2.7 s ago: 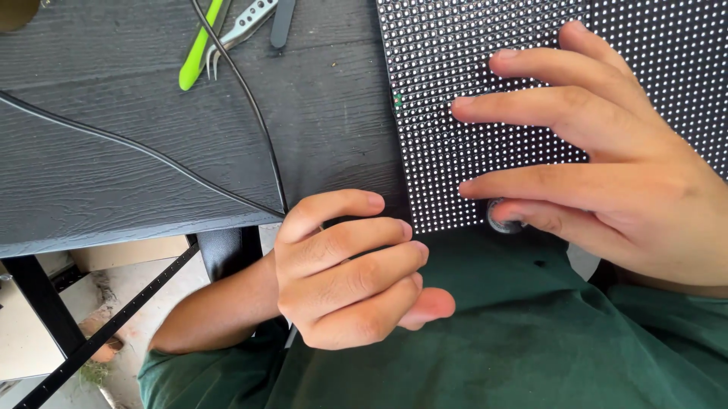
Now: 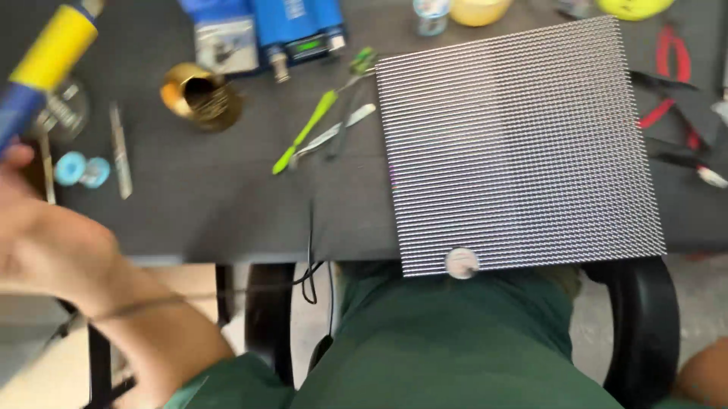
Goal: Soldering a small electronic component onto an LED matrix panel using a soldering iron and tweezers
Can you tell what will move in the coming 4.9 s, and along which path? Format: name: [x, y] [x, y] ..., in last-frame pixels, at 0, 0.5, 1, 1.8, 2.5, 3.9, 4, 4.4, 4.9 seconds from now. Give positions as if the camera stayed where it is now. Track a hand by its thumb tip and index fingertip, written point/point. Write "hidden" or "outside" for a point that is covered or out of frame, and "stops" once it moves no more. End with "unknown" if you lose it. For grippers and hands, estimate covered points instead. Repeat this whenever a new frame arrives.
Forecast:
blue and yellow soldering iron: [32, 82] [257, 203] [265, 193] [346, 218] [346, 204] [357, 209] stops
blue spool of solder wire: [431, 14] [431, 14] [450, 107] [484, 272] [481, 273] stops
left hand: outside/[5, 170] [156, 214]/[209, 193] [212, 197]/[230, 191] [317, 211]/[328, 208] [309, 207]/[340, 193] [358, 219]/[363, 204] stops

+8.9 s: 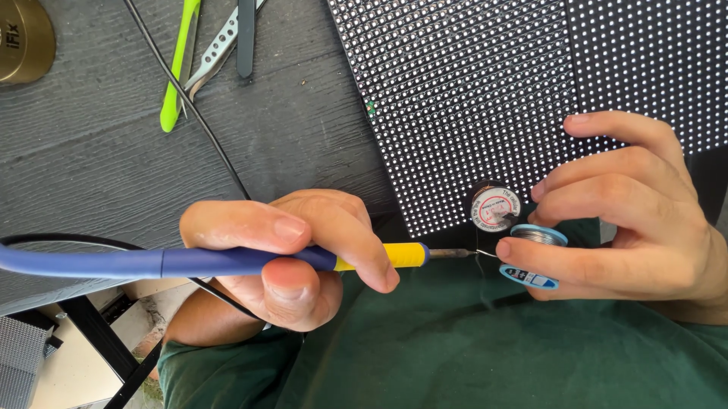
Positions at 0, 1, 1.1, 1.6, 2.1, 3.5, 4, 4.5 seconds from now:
blue and yellow soldering iron: [282, 259] [283, 260] [282, 260] [286, 259] [270, 262] [158, 336] [152, 319] [187, 301]
blue spool of solder wire: [533, 257] [534, 258] [534, 258] [538, 259] [662, 215] hidden hidden hidden
left hand: [278, 281]/[289, 241] [282, 280]/[293, 240] [284, 279]/[290, 241] [286, 280]/[289, 242] [279, 284]/[283, 238] [182, 349]/[197, 303] [184, 333]/[197, 285] [210, 308]/[220, 266]
right hand: [508, 253]/[504, 249] [514, 256]/[505, 251] [515, 256]/[505, 253] [514, 258]/[506, 254] [620, 254]/[681, 173] outside unknown

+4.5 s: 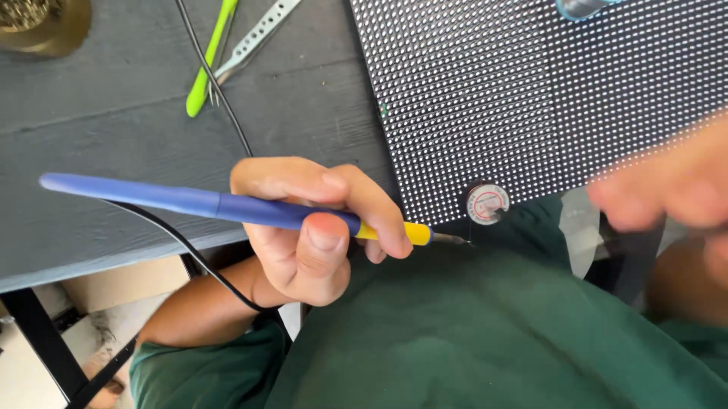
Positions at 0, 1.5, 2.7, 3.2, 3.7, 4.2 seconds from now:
blue and yellow soldering iron: [301, 217] [340, 198] [344, 195] [342, 194] [327, 198] [261, 257]
black curved tweezers: hidden [548, 294] [547, 293] [547, 292] [547, 293] [578, 306]
left hand: [321, 223]/[330, 191] [344, 212]/[352, 181] [347, 211]/[359, 176] [346, 211]/[358, 175] [329, 209]/[333, 185] [223, 294]/[250, 254]

